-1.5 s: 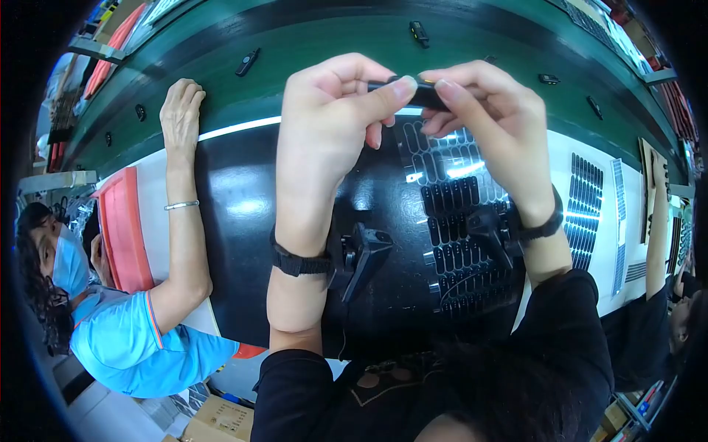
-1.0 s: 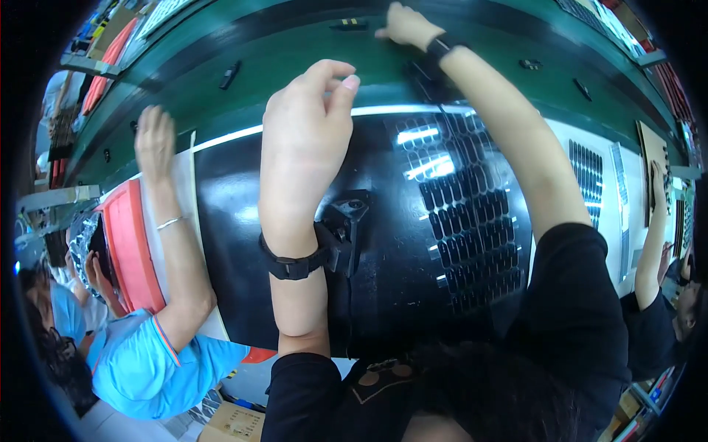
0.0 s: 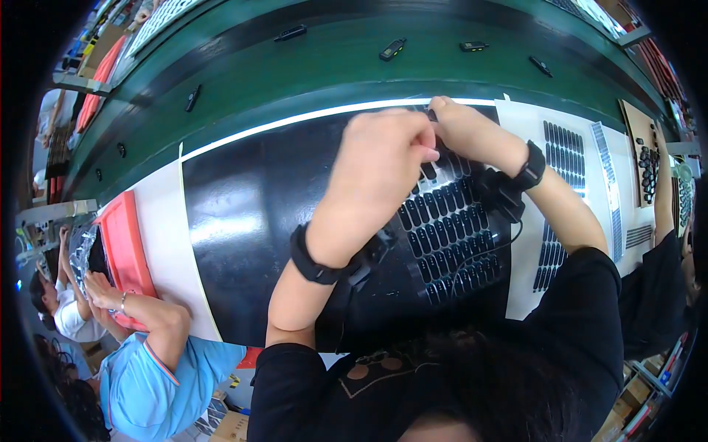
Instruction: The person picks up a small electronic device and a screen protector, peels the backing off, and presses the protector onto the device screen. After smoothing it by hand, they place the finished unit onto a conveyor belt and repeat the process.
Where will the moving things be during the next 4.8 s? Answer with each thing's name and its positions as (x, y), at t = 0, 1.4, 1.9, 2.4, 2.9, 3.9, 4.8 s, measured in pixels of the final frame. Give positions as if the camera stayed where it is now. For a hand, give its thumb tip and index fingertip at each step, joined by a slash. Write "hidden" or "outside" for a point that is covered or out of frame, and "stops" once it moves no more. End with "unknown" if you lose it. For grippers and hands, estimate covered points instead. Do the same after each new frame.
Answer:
small black electronic device: (433, 115) (420, 98) (413, 101) (408, 97) (387, 64) hidden hidden
small black electronic device: (473, 46) (473, 46) (473, 46) (473, 46) (473, 46) (312, 62) (266, 97)
black oval screen protector: hidden hidden (349, 192) hidden hidden (329, 86) (358, 91)
black oval screen protector: hidden (411, 53) (382, 45) (363, 36) (296, 39) (252, 23) (316, 24)
left hand: (425, 150)/(422, 142) (382, 103)/(332, 49) (353, 101)/(309, 47) (379, 91)/(338, 37) (316, 82)/(294, 57) (273, 109)/(220, 41) (320, 90)/(278, 29)
right hand: (427, 123)/(437, 115) (433, 129)/(428, 76) (438, 137)/(433, 83) (436, 129)/(431, 79) (403, 58)/(393, 47) (354, 82)/(334, 44) (354, 112)/(338, 69)

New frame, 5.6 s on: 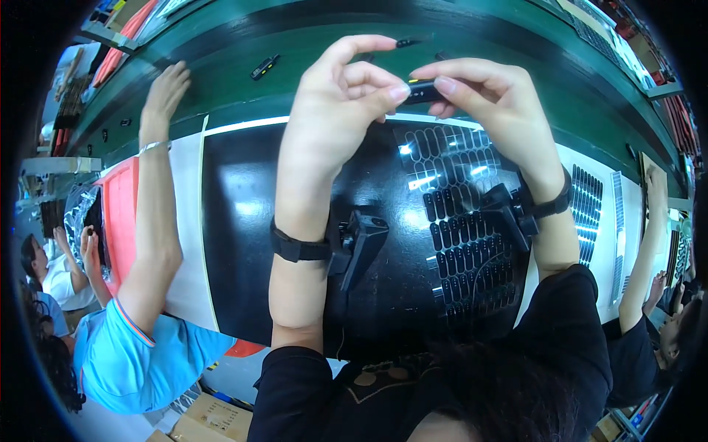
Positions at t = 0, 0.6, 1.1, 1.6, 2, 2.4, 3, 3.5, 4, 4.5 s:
small black electronic device: (264, 67) (264, 67) (264, 67) (233, 72) (239, 79) (229, 84) (471, 167) hidden hidden hidden
small black electronic device: (421, 92) (430, 104) (487, 54) (450, 45) stops
small black electronic device: (440, 56) (440, 56) (440, 56) (400, 56) (438, 29) (542, 103) (569, 125) (573, 159) (557, 159) (547, 153)
black oval screen protector: (410, 42) (430, 49) (210, 42) (209, 39) (208, 36) (203, 52) (499, 139) (538, 151) (533, 155) (532, 154)
left hand: (410, 89)/(391, 45) (413, 101)/(390, 39) (228, 78)/(207, 46) (232, 81)/(213, 46) (232, 76)/(208, 44) (235, 88)/(210, 52) (464, 125)/(457, 118) (512, 134)/(505, 147) (499, 136)/(497, 145) (502, 138)/(495, 147)
right hand: (438, 91)/(417, 76) (452, 108)/(431, 85) (493, 51)/(478, 56) (399, 50)/(420, 34) (429, 33)/(431, 31) (533, 105)/(526, 88) (535, 128)/(538, 92) (527, 170)/(535, 125) stops

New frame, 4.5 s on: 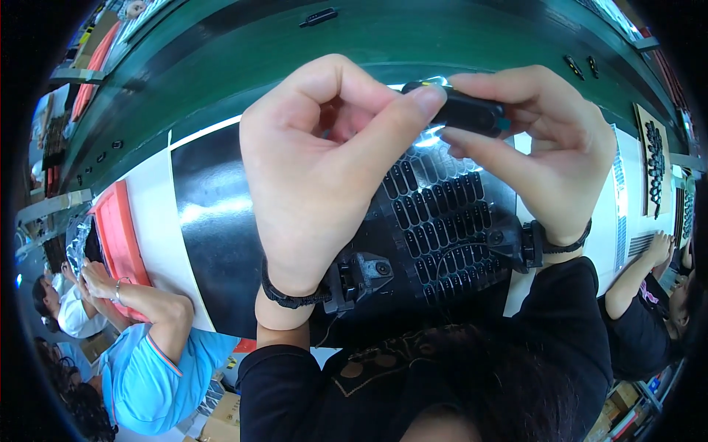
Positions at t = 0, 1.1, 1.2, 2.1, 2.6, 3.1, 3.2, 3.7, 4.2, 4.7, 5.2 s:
small black electronic device: hidden (368, 124) (371, 119) (423, 53) (424, 79) (433, 89) (433, 89) (419, 98) (388, 81) (402, 16) (402, 16)
small black electronic device: (458, 109) (307, 36) stops
small black electronic device: (573, 66) (573, 66) (573, 66) (573, 66) (573, 66) (573, 66) (573, 66) (573, 66) (573, 66) (463, 24) (397, 47)
black oval screen protector: hidden hidden hidden (421, 129) (431, 90) (441, 94) (441, 95) (426, 99) hidden hidden hidden
black oval screen protector: hidden hidden hidden (392, 167) (412, 139) (417, 139) (418, 138) (374, 167) (386, 141) (337, 99) (382, 105)
black oval screen protector: hidden hidden hidden (391, 40) (299, 10) (309, 12) (311, 13) (320, 5) outside outside hidden
left hand: (415, 102)/(397, 116) (348, 119)/(350, 110) (381, 160)/(382, 150) (366, 116)/(339, 37) (364, 85)/(308, 16) (381, 86)/(315, 16) (390, 82)/(321, 14) (389, 140)/(320, 9) (385, 91)/(329, 14) (341, 99)/(280, 2) (324, 117)/(215, 11)
right hand: (463, 138)/(464, 80) (381, 113)/(376, 104) (385, 111)/(383, 102) (409, 65)/(400, 47) (442, 114)/(437, 49) (443, 115)/(441, 60) (444, 117)/(443, 62) (444, 117)/(429, 74) (429, 84)/(405, 65) (456, 30)/(463, 18) (395, 68)/(387, 31)

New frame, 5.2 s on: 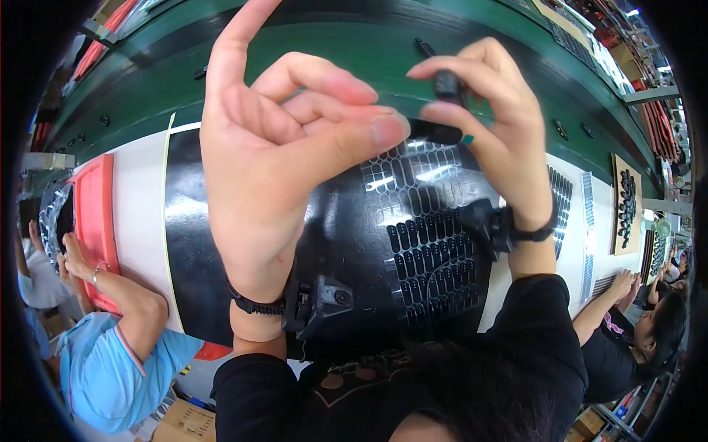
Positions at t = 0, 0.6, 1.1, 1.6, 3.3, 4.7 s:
small black electronic device: (447, 86) (444, 128) (428, 141) (393, 101) (310, 62) (310, 62)
small black electronic device: (518, 79) (518, 79) (518, 79) (518, 79) (457, 119) (430, 61)
black oval screen protector: (431, 131) (449, 135) (436, 146) hidden hidden hidden
black oval screen protector: hidden hidden hidden (361, 45) (459, 127) hidden
left hand: (380, 130)/outside (408, 131)/(325, 8) (398, 122)/(344, 19) (369, 103)/(354, 58) (424, 107)/(409, 122) (418, 162)/(407, 139)
right hand: (430, 102)/(433, 69) (438, 157)/(449, 100) (435, 165)/(438, 117) (416, 102)/(403, 79) (439, 148)/(452, 98) (435, 112)/(439, 73)

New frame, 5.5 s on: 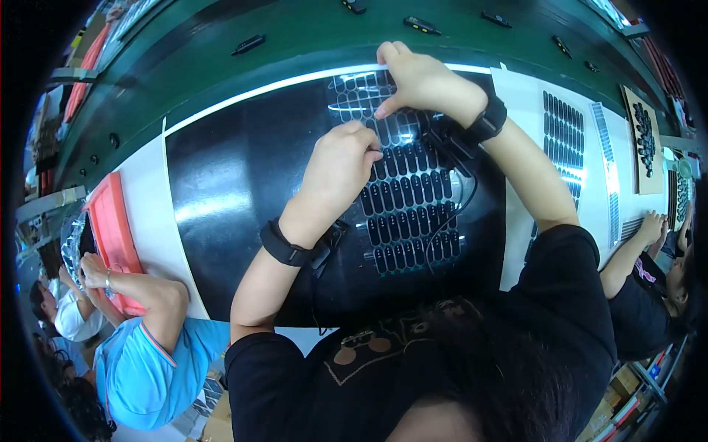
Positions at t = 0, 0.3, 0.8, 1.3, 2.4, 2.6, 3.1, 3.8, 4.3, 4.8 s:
small black electronic device: (421, 25) (421, 25) (386, 0) outside (276, 7) (293, 19) outside outside stops
small black electronic device: (496, 19) (496, 19) (496, 19) (496, 19) (496, 19) (496, 19) (428, 10) (343, 15) (346, 59) (361, 60)
black oval screen protector: hidden hidden (343, 77) (358, 48) (385, 55) (383, 48) hidden hidden hidden hidden
black oval screen protector: hidden hidden hidden (297, 139) hidden hidden hidden (328, 54) (358, 64) (372, 66)
black oval screen protector: hidden hidden (323, 23) outside outside outside outside hidden hidden hidden
clear sheet of black screen protectors: (403, 175) (400, 168) (394, 155) stops
left hand: (375, 154)/(375, 147) (370, 162)/(366, 159) (313, 81)/(283, 20) (295, 57)/outside (337, 56)/outside (347, 45)/outside (308, 50)/(270, 2) (295, 60)/outside (310, 64)/outside (329, 60)/outside
right hand: (384, 110)/(384, 59) (383, 107)/(385, 59) (383, 2)/outside (386, 18)/outside (390, 79)/(374, 28) (383, 73)/(367, 24) (385, 3)/outside (356, 31)/(346, 3) (373, 85)/(353, 40) (381, 85)/(365, 38)

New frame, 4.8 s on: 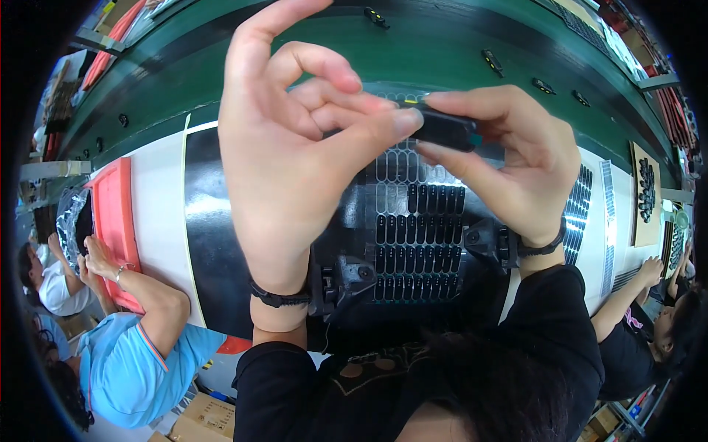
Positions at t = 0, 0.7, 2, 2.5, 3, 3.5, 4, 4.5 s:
small black electronic device: (440, 126) (322, 61) stops
small black electronic device: (492, 62) hidden (437, 87) (451, 106) (454, 116) (406, 105) (404, 33) (404, 33)
small black electronic device: (543, 85) (543, 85) (543, 85) (543, 85) (543, 85) (543, 85) (439, 48) (430, 130)
black oval screen protector: hidden hidden (432, 101) (453, 111) (456, 121) hidden hidden hidden
left hand: (409, 116)/outside (373, 89)/(358, 57) (375, 82)/(365, 95) (386, 88)/(380, 100) (394, 92)/(387, 103) (391, 97)/(379, 102) (410, 138)/(405, 125) (441, 181)/(440, 177)
right hand: (440, 144)/(438, 97) (438, 70)/(435, 35) (449, 113)/(444, 66) (464, 139)/(473, 83) (468, 147)/(474, 96) (425, 107)/(413, 93) (437, 47)/(445, 43) (422, 133)/(433, 121)

